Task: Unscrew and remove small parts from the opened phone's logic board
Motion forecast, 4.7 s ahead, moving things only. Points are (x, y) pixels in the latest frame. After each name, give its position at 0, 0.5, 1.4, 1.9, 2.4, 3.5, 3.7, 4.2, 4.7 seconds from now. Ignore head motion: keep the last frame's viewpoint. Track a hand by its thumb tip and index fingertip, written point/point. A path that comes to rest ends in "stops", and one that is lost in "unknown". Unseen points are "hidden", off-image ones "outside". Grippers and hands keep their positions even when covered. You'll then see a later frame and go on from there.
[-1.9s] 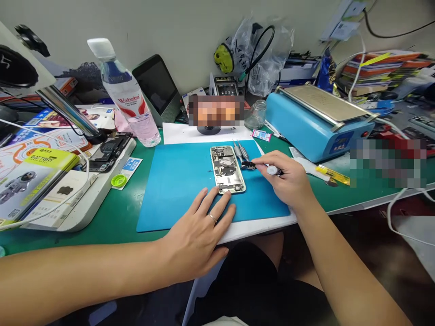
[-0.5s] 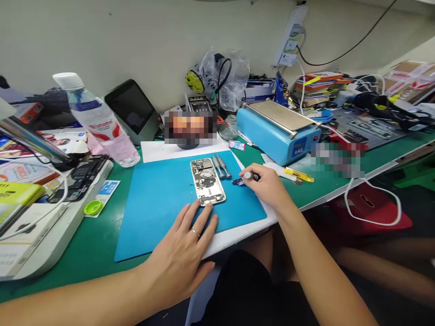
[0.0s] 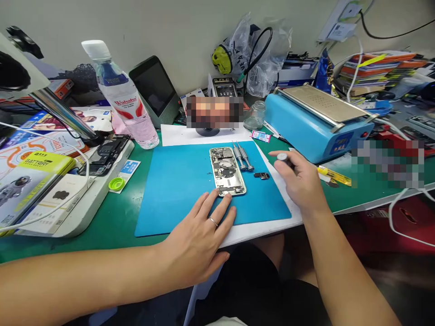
silver-gray precision screwdriver: (285, 160) (320, 176) (307, 182) (309, 190) hidden (294, 178) (278, 167) (260, 173) (179, 171)
left hand: (232, 253)/(237, 211) (233, 253)/(239, 211) (234, 246)/(237, 210) (234, 252)/(236, 212) (237, 258)/(239, 217) (225, 244)/(242, 217) (224, 244)/(240, 213) (231, 248)/(236, 209) (223, 229)/(234, 206)
right hand: (276, 160)/(268, 155) (302, 161)/(288, 166) (314, 191)/(279, 178) (290, 184)/(287, 171) unknown

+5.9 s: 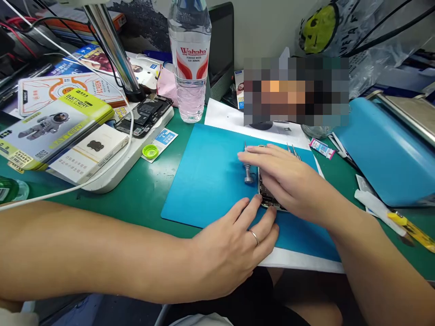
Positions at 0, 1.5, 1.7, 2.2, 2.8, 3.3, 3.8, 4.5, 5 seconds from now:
silver-gray precision screwdriver: (247, 168) (234, 157) (246, 159) (283, 172) (256, 173) (235, 171) (231, 174) (224, 177) (227, 175)
left hand: (257, 265)/(277, 225) (261, 260)/(280, 224) (262, 262)/(280, 225) (266, 268)/(281, 226) (261, 267)/(280, 225) (263, 268)/(282, 232) (259, 264)/(280, 228) stops
right hand: (268, 168)/(242, 159) (232, 152)/(230, 142) (234, 147)/(228, 142) (286, 151)/(265, 145) (244, 151)/(237, 169) (228, 157)/(222, 181) (229, 156)/(221, 176) (220, 171)/(218, 176) (224, 165)/(223, 174)

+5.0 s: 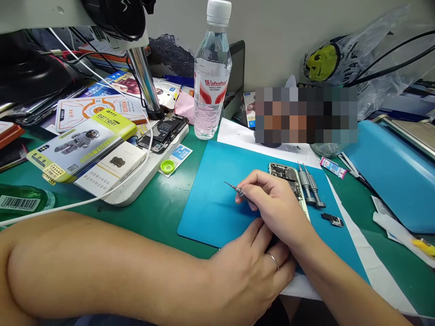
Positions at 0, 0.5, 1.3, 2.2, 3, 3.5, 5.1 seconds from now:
silver-gray precision screwdriver: (243, 194) (242, 188) (250, 185) (301, 200) (307, 216) (305, 218) (284, 199)
left hand: (274, 291)/(291, 253) (279, 298)/(294, 252) (283, 299)/(294, 250) (305, 217)/(317, 214) (299, 224)/(299, 247) (297, 223)/(298, 245) (278, 197)/(280, 228)
right hand: (240, 184)/(239, 193) (238, 175)/(237, 187) (251, 172)/(249, 182) (315, 188)/(304, 195) (317, 204)/(324, 202) (311, 201)/(317, 201) (292, 197)/(273, 178)

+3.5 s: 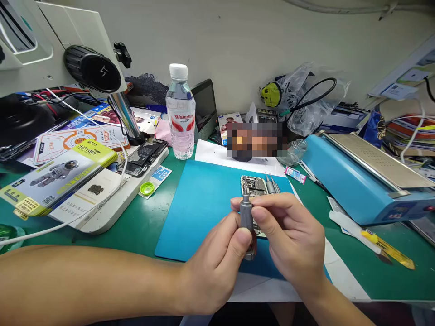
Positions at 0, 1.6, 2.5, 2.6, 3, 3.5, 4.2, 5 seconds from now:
silver-gray precision screwdriver: (247, 220) (240, 207) (197, 192) (197, 191) (193, 191) (175, 186) (165, 187) (165, 187)
gray precision screwdriver: (275, 186) (275, 186) (275, 186) (275, 186) (275, 186) (275, 186) (275, 186) (288, 196)
left hand: (246, 225)/(253, 245) (237, 205)/(242, 233) (275, 267)/(264, 297) (275, 267)/(264, 297) (287, 295)/(255, 297) (282, 299)/(257, 303) (277, 312)/(285, 315) outside/(274, 266)
right hand: (252, 206)/(254, 205) (249, 204)/(231, 189) (199, 180)/(195, 182) (201, 179)/(197, 180) (205, 186)/(192, 186) (189, 185)/(168, 187) (302, 196)/(293, 195) (296, 205)/(293, 202)

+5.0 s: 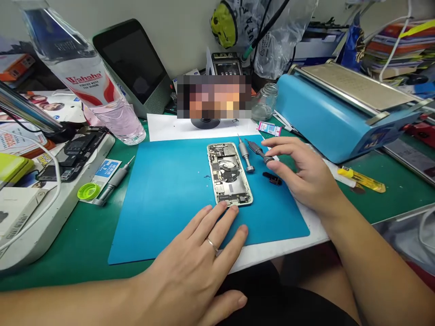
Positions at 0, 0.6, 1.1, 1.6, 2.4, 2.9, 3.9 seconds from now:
gray precision screwdriver: (259, 150) (295, 149) (289, 155) (290, 148) (291, 146) (272, 146) (252, 150)
left hand: (250, 297)/(250, 230) (244, 288)/(250, 232) (234, 258)/(249, 232) (246, 289)/(251, 232) (243, 289)/(251, 232) stops
right hand: (268, 159)/(266, 156) (301, 145)/(304, 134) (283, 155)/(305, 130) (278, 152)/(292, 122) (275, 152)/(297, 113) (277, 153)/(253, 152) (253, 167)/(247, 166)

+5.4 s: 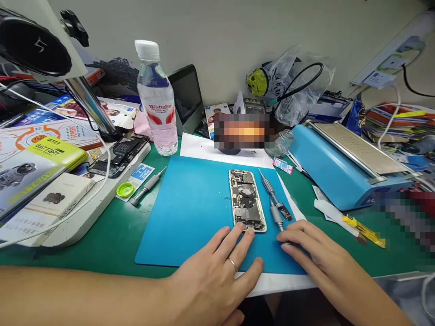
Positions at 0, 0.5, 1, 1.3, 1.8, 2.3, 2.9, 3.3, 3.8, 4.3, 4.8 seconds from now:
gray precision screwdriver: (277, 216) (294, 209) (297, 213) (298, 215) (323, 218) (268, 191) (262, 200) (264, 195) (263, 192) stops
left hand: (249, 312)/(262, 259) (249, 311)/(262, 256) (246, 313)/(262, 260) (249, 315)/(264, 262) (249, 314)/(264, 262) (248, 306)/(260, 256) (243, 309)/(261, 258) (246, 303)/(260, 257) (246, 301)/(260, 258) (244, 304)/(261, 259) (244, 303)/(261, 258)
right hand: (288, 241)/(278, 241) (314, 202)/(305, 197) (282, 216)/(308, 195) (284, 217)/(317, 195) (297, 216)/(350, 198) (254, 197)/(269, 173) (250, 205)/(262, 183) (253, 197)/(262, 176) (253, 197)/(263, 175) (253, 197)/(266, 174) (252, 195)/(262, 172)

